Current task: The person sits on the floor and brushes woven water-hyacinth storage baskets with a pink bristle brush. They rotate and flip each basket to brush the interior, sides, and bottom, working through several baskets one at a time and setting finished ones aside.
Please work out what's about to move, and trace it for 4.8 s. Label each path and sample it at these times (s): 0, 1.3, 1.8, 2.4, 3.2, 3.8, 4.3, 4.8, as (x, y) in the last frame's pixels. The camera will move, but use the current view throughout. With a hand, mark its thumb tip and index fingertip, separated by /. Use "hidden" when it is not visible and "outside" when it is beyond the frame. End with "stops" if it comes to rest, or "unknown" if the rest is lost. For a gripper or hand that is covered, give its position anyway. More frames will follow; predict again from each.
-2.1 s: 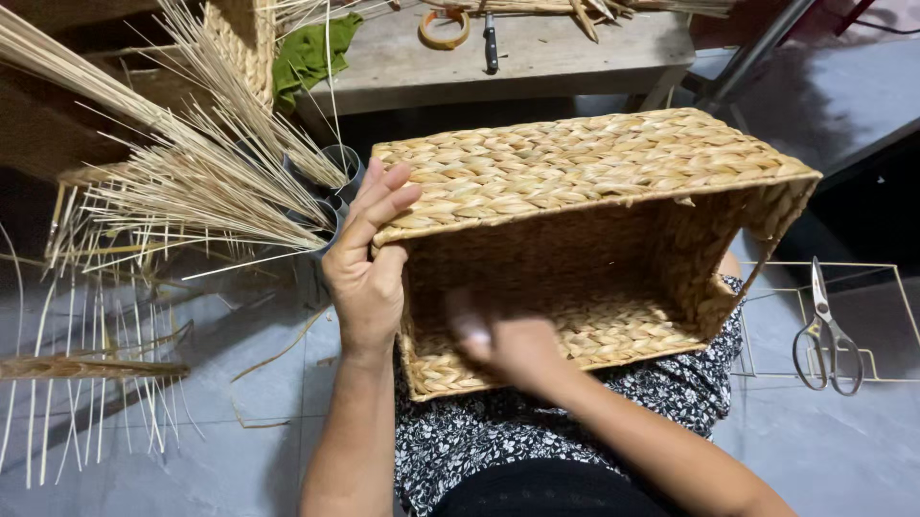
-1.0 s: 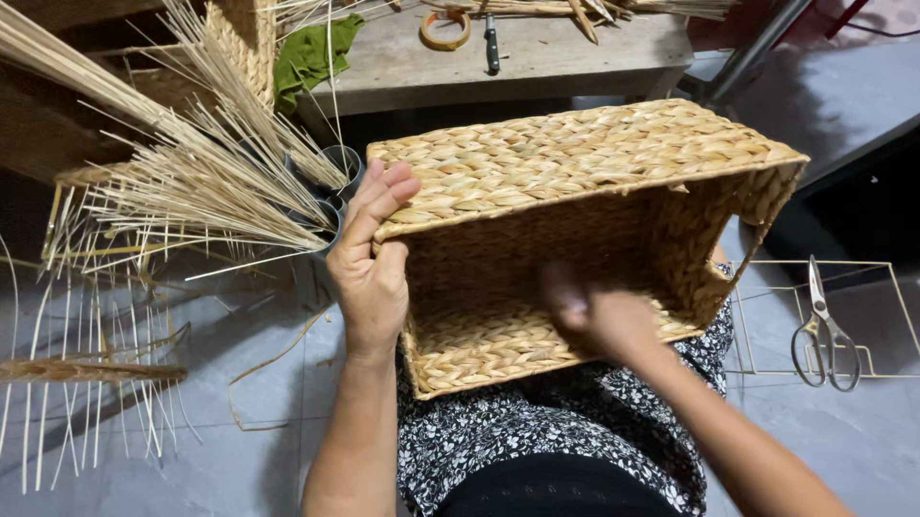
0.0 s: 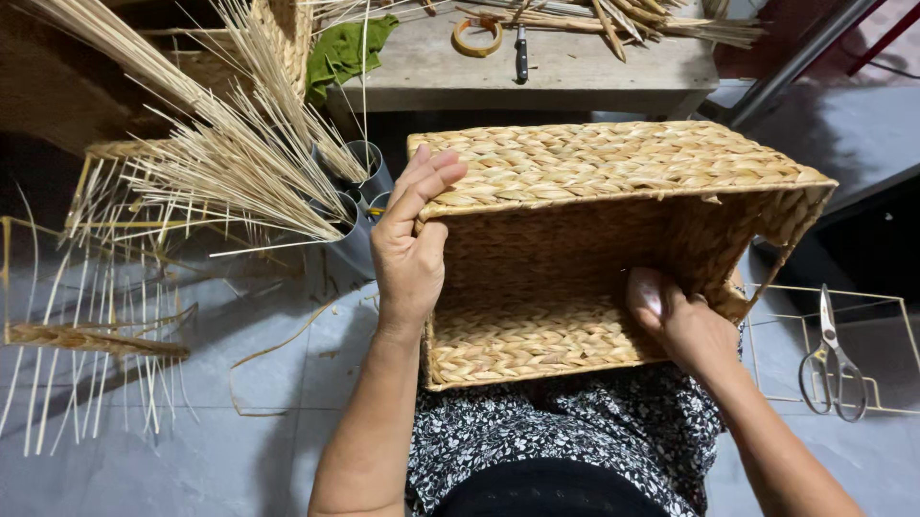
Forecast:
woven water-hyacinth basket: (604, 250) (608, 245) (609, 243) (606, 235) (604, 232) (615, 230) (611, 230) (605, 223)
pink oval bristle brush: (645, 294) (547, 274) (547, 274) (547, 274) (547, 274) (542, 265) (519, 296) (628, 285)
left hand: (433, 227)/(460, 174) (424, 227)/(450, 171) (428, 225)/(453, 169) (439, 216)/(464, 157) (447, 207)/(473, 149) (449, 207)/(474, 146) (447, 208)/(475, 148) (434, 213)/(461, 162)

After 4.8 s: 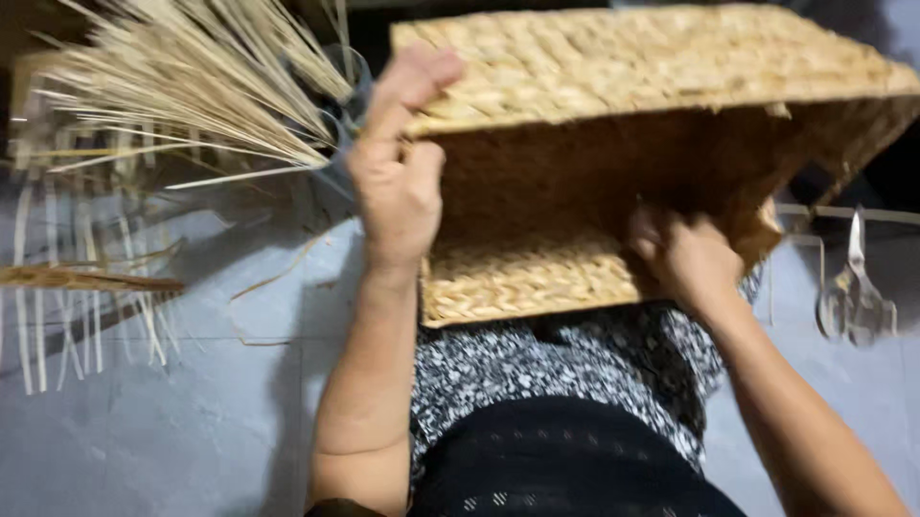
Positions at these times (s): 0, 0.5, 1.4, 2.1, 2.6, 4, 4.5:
woven water-hyacinth basket: (632, 161) (606, 173) (603, 170) (610, 174) (616, 177) (571, 186) (575, 184)
pink oval bristle brush: (647, 230) (545, 245) (682, 240) (619, 228) (457, 259) (536, 225) (536, 225)
left hand: (427, 149)/(458, 83) (403, 153)/(433, 91) (412, 139)/(439, 71) (424, 128)/(451, 62) (425, 123)/(453, 58) (372, 160)/(385, 105) (360, 190)/(370, 152)
right hand: (631, 237)/(650, 221) (534, 262)/(566, 268) (654, 265)/(664, 227) (596, 244)/(612, 224) (459, 280)/(453, 234) (588, 186)/(617, 181) (680, 184)/(691, 175)

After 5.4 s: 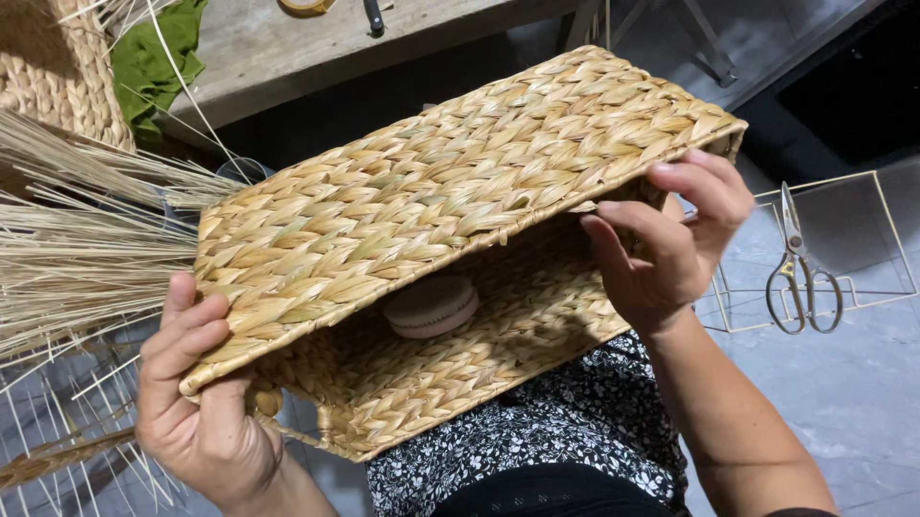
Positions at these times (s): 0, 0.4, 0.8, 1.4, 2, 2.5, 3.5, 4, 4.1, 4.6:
woven water-hyacinth basket: (460, 251) (461, 246) (464, 241) (467, 268) (454, 292) (442, 305) (396, 340) outside outside outside
left hand: (234, 366)/(217, 328) (241, 372)/(221, 332) (243, 377)/(221, 342) (255, 447)/(243, 439) (266, 433)/(265, 431) (281, 425)/(275, 428) (322, 380)/(312, 357) (364, 311)/(284, 298) (354, 305)/(272, 292) (202, 393)/(81, 405)
right hand: (580, 219)/(612, 213) (579, 198)/(602, 207) (590, 195)/(621, 199) (603, 279)/(624, 264) (551, 294)/(555, 281) (541, 307)/(539, 295) (673, 191)/(653, 178) unknown

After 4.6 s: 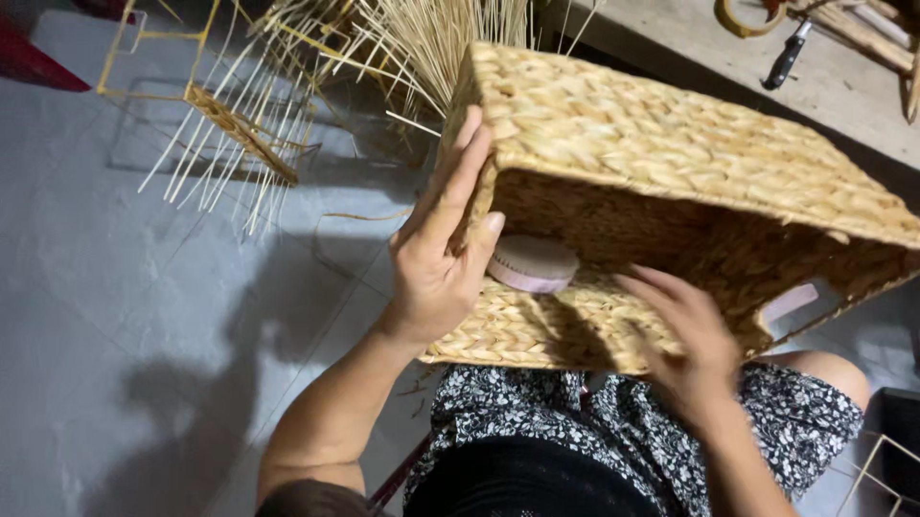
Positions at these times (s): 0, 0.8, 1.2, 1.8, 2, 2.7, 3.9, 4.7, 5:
woven water-hyacinth basket: (661, 223) (597, 247) (433, 227) (212, 282) (243, 260) (311, 210) (441, 158) stops
pink oval bristle brush: (532, 263) (539, 275) (681, 351) (721, 323) (713, 317) (850, 426) (888, 275) (830, 263) (836, 266)
left hand: (497, 209)/(484, 144) (474, 216)/(469, 151) (213, 265)/(106, 170) (159, 266)/(129, 202) (248, 235)/(236, 176) (324, 232)/(316, 207) (573, 244)/(571, 238) outside outside
right hand: (634, 330)/(631, 288) (551, 300)/(565, 254) (701, 395)/(703, 311) (742, 356)/(752, 302) (735, 349)/(745, 300) (815, 437)/(830, 429) (863, 271)/(854, 269) (809, 268)/(789, 267) (810, 273)/(787, 276)

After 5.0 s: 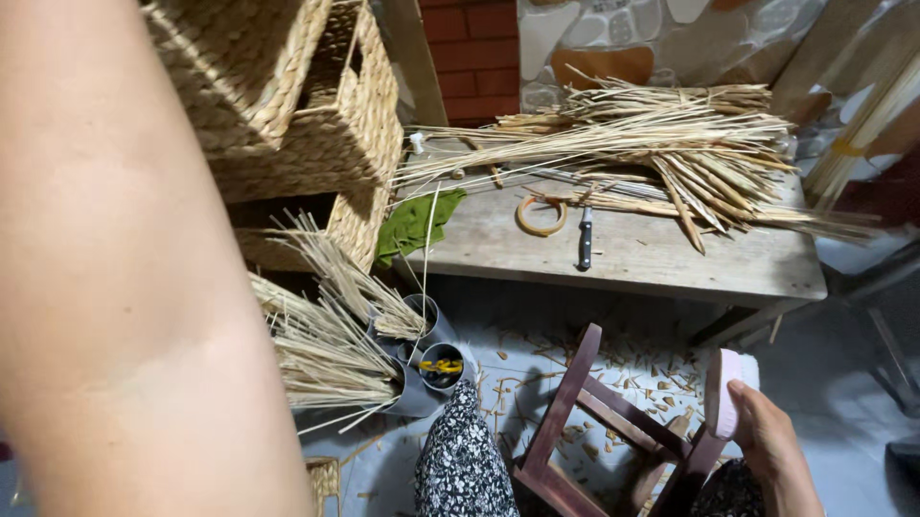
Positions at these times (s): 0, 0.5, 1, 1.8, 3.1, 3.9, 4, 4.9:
pink oval bristle brush: (730, 392) (722, 392) (719, 373) hidden outside outside outside outside
left hand: (223, 5)/(219, 15) outside outside (576, 480)/(561, 479) (535, 483)/(521, 493) (544, 479)/(520, 490) stops
right hand: (733, 374)/(719, 379) (729, 380)/(713, 383) (729, 356)/(710, 352) (893, 450)/(848, 401) outside outside outside outside

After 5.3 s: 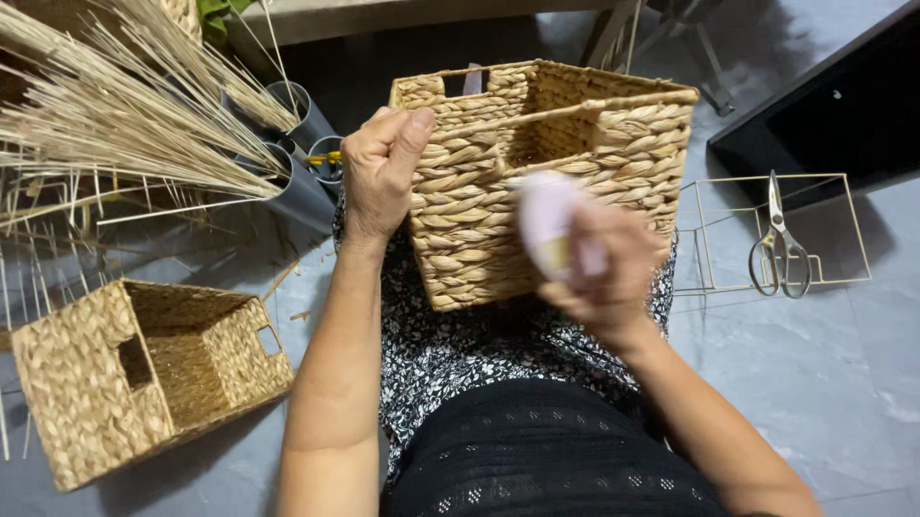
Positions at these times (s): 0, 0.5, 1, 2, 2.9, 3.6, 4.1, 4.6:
pink oval bristle brush: (556, 230) (473, 267) (685, 219) (570, 187) (583, 220) (676, 226) (478, 277) (559, 249)
left hand: (426, 114)/(422, 144) (424, 106)/(423, 136) (431, 115)/(421, 151) (388, 110)/(415, 148) (396, 107)/(421, 147) (395, 112)/(414, 150) (378, 113)/(400, 153) (396, 116)/(414, 141)
right hand: (538, 285)/(590, 210) (475, 320)/(501, 254) (625, 263)/(712, 207) (529, 234)/(608, 165) (545, 278)/(613, 208) (616, 271)/(702, 219) (484, 331)/(500, 269) (533, 295)/(587, 234)

